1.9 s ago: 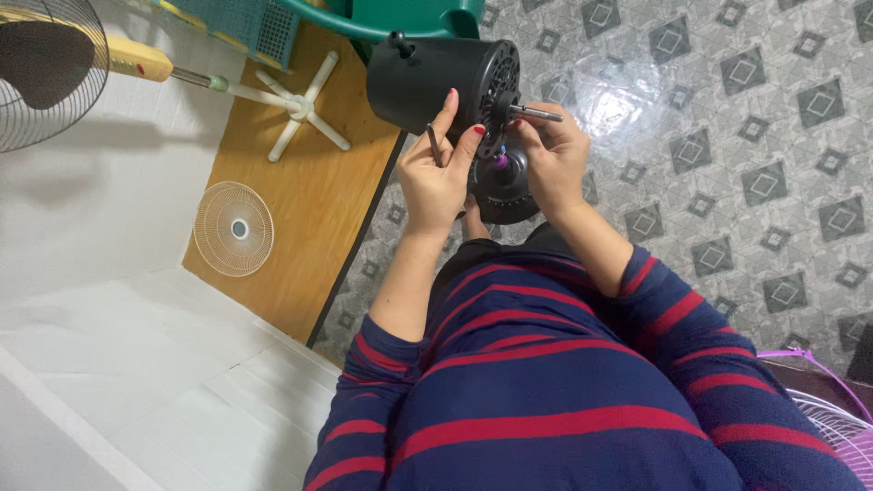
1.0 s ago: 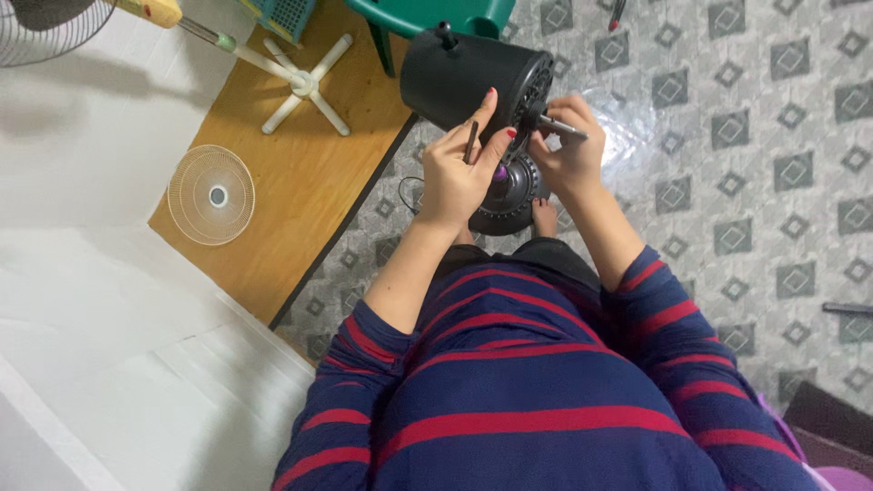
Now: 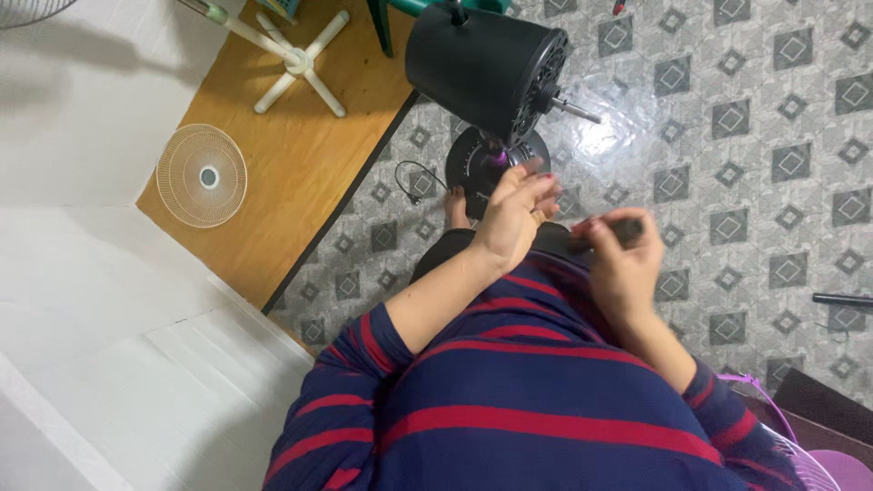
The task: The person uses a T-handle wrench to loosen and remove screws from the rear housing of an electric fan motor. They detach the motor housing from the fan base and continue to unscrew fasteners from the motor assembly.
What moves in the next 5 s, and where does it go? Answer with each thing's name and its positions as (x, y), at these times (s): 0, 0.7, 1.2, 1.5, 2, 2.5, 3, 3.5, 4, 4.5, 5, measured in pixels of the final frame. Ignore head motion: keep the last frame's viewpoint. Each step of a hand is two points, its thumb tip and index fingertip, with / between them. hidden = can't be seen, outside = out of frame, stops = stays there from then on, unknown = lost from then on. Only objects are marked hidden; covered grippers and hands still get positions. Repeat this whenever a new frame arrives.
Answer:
black T-handle wrench: (589, 239) (602, 163) (599, 162) (599, 163) (596, 160) (598, 156) (612, 167) (614, 155) (617, 153) stops
left hand: (534, 181)/(536, 167) (480, 139)/(518, 128) (466, 123)/(528, 127) (471, 121)/(528, 130) (475, 120)/(529, 128) (529, 160)/(539, 157) (575, 144)/(580, 148) (578, 138)/(589, 137) (574, 132)/(588, 131) (572, 133)/(590, 130) (567, 127)/(587, 122)
right hand: (594, 227)/(607, 218) (613, 170)/(614, 167) (609, 170)/(611, 166) (608, 169)/(610, 165) (608, 163)/(605, 164) (611, 172)/(610, 159) (639, 187)/(677, 137) (648, 190)/(638, 152) (653, 188)/(649, 151) (667, 179)/(674, 139) (633, 176)/(660, 156)

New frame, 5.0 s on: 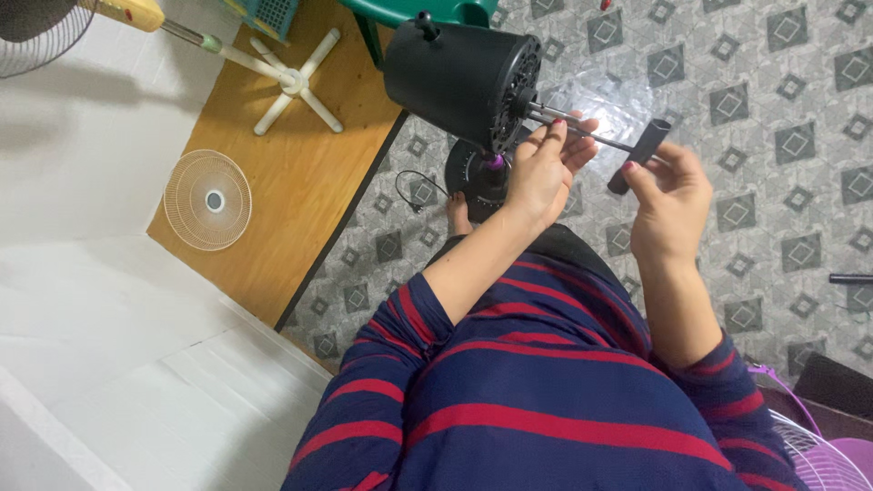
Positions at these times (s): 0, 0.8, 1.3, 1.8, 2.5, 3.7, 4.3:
right hand: (624, 168)/(650, 147) (662, 164)/(632, 165) (632, 182)/(614, 182) (669, 175)/(641, 116) (643, 188)/(622, 180) (669, 207)/(634, 164) (630, 177)/(640, 143)

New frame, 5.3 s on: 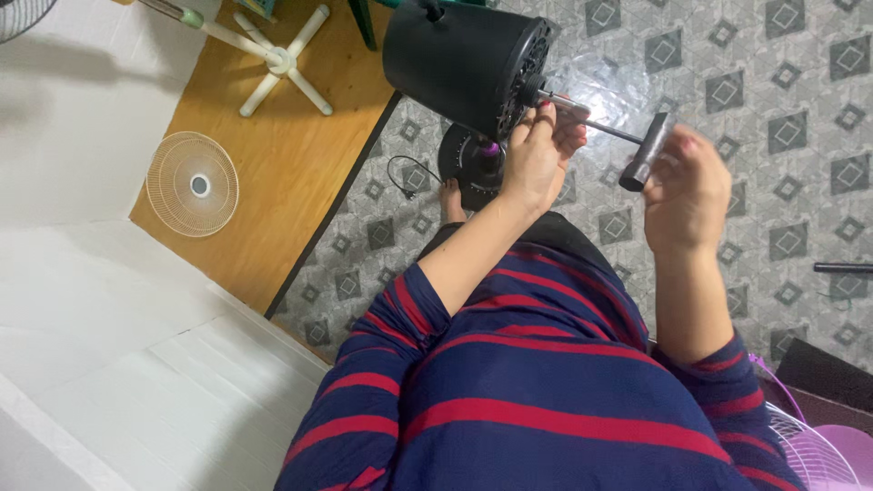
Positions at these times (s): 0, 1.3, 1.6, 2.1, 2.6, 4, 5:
black T-handle wrench: (617, 134) (610, 137) (608, 135) (607, 129) (613, 127) (563, 163) (434, 133)
left hand: (547, 104)/(567, 101) (547, 107)/(567, 94) (534, 116)/(542, 107) (541, 105)/(541, 100) (544, 102)/(552, 98) (563, 128)/(573, 117) (470, 44)/(455, 40)
right hand: (678, 151)/(674, 131) (642, 148)/(639, 135) (628, 161)/(647, 136) (637, 155)/(635, 143) (641, 155)/(646, 122) (625, 144)/(639, 127) (562, 111)/(558, 100)

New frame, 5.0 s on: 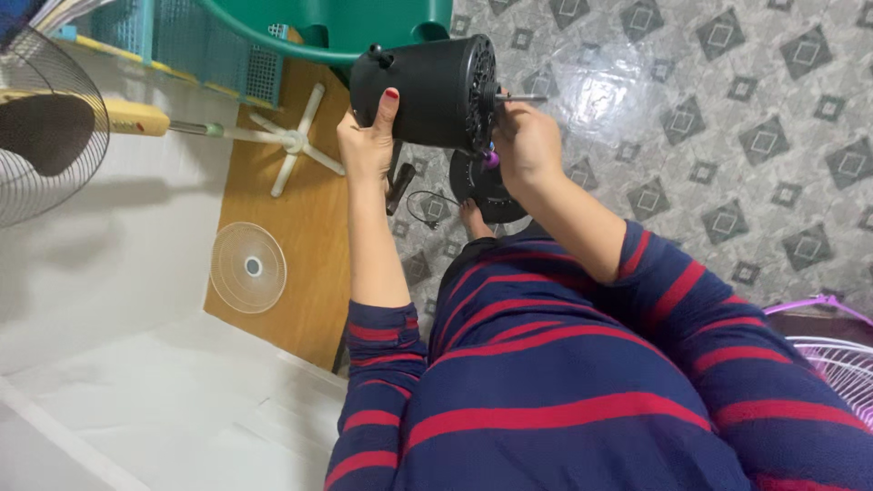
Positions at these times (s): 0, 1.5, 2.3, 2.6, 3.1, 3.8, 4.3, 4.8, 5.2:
black T-handle wrench: (396, 177) (446, 163) (391, 170) (365, 118) (511, 204) (562, 114) (556, 109) (551, 102) (548, 93)
left hand: (393, 93)/(386, 91) (470, 95)/(458, 77) (403, 86)/(371, 70) (401, 85)/(355, 75) (416, 169)/(457, 181) (487, 99)/(489, 82) (488, 93)/(488, 80) (492, 88)/(492, 87) (489, 84)/(497, 80)
right hand: (506, 112)/(499, 104) (560, 120)/(564, 104) (498, 103)/(494, 89) (497, 102)/(496, 90) (537, 183)/(511, 186) (586, 116)/(588, 109) (578, 107)/(577, 103) (563, 112)/(568, 96) (590, 93)/(574, 97)

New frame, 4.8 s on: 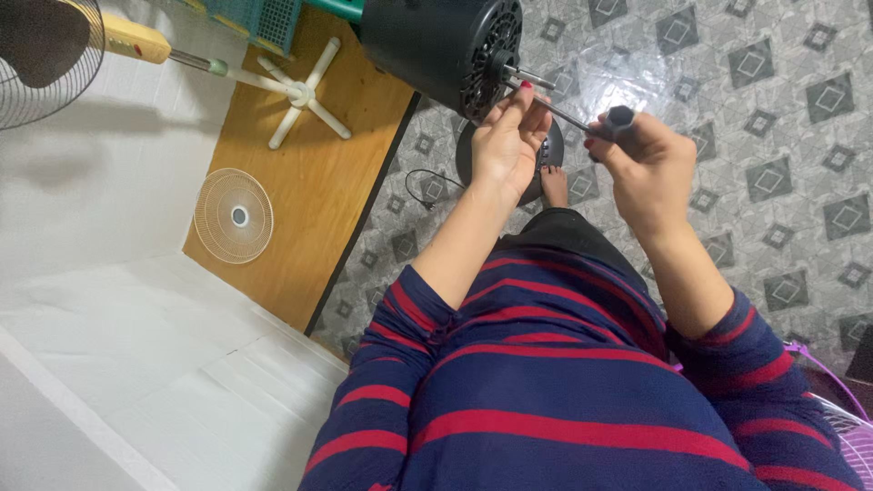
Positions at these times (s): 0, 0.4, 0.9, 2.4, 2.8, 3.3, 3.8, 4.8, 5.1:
black T-handle wrench: (580, 125) (578, 115) (585, 123) (596, 115) (600, 104) (596, 118) (563, 134) (561, 110) (560, 106)
left hand: (522, 94)/(522, 93) (520, 89)/(529, 87) (549, 92)/(561, 99) (560, 103)/(568, 86) (572, 94)/(583, 101) (581, 112)/(594, 101) (540, 114)/(544, 96) (488, 100)/(504, 82) (489, 97)/(506, 79)
right hand: (589, 141)/(599, 125) (623, 128)/(604, 127) (618, 152)/(639, 105) (610, 133)/(623, 105) (642, 139)/(650, 104) (619, 152)/(612, 125) (572, 150)/(568, 144) (570, 112)/(574, 116) (571, 113)/(575, 117)

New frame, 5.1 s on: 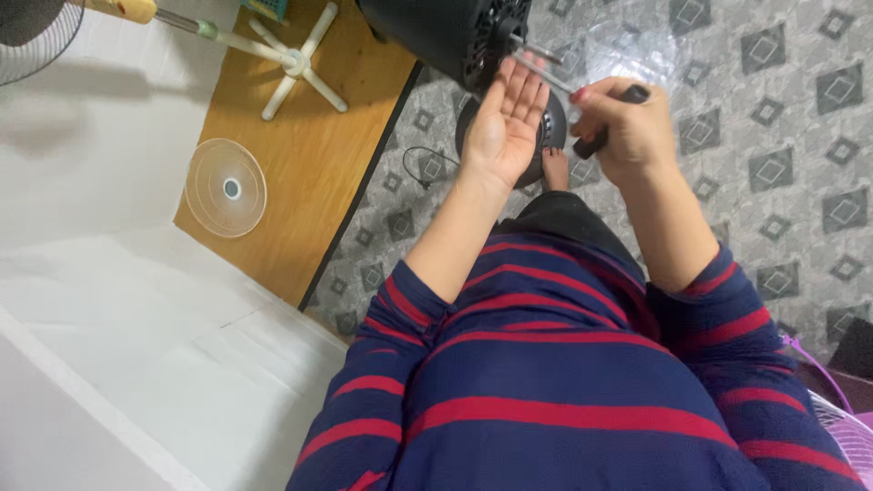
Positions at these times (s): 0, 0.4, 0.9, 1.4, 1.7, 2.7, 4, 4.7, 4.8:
black T-handle wrench: (572, 93) (580, 97) (577, 92) (574, 88) (572, 103) (605, 108) (601, 100) (591, 112) (610, 112)
left hand: (496, 80)/(515, 61) (505, 88)/(514, 64) (533, 106)/(511, 62) (534, 117)/(507, 65) (537, 123)/(519, 64) (502, 96)/(542, 14) (486, 89)/(543, 6) (592, 96)/(597, 111) (588, 87)/(597, 99)
right hand: (583, 102)/(587, 105) (588, 98)/(590, 102) (584, 96)/(585, 100) (580, 89)/(583, 97) (593, 96)/(605, 107) (610, 111)/(618, 120) (606, 107)/(615, 115) (595, 121)/(608, 105) (603, 142)/(664, 82)

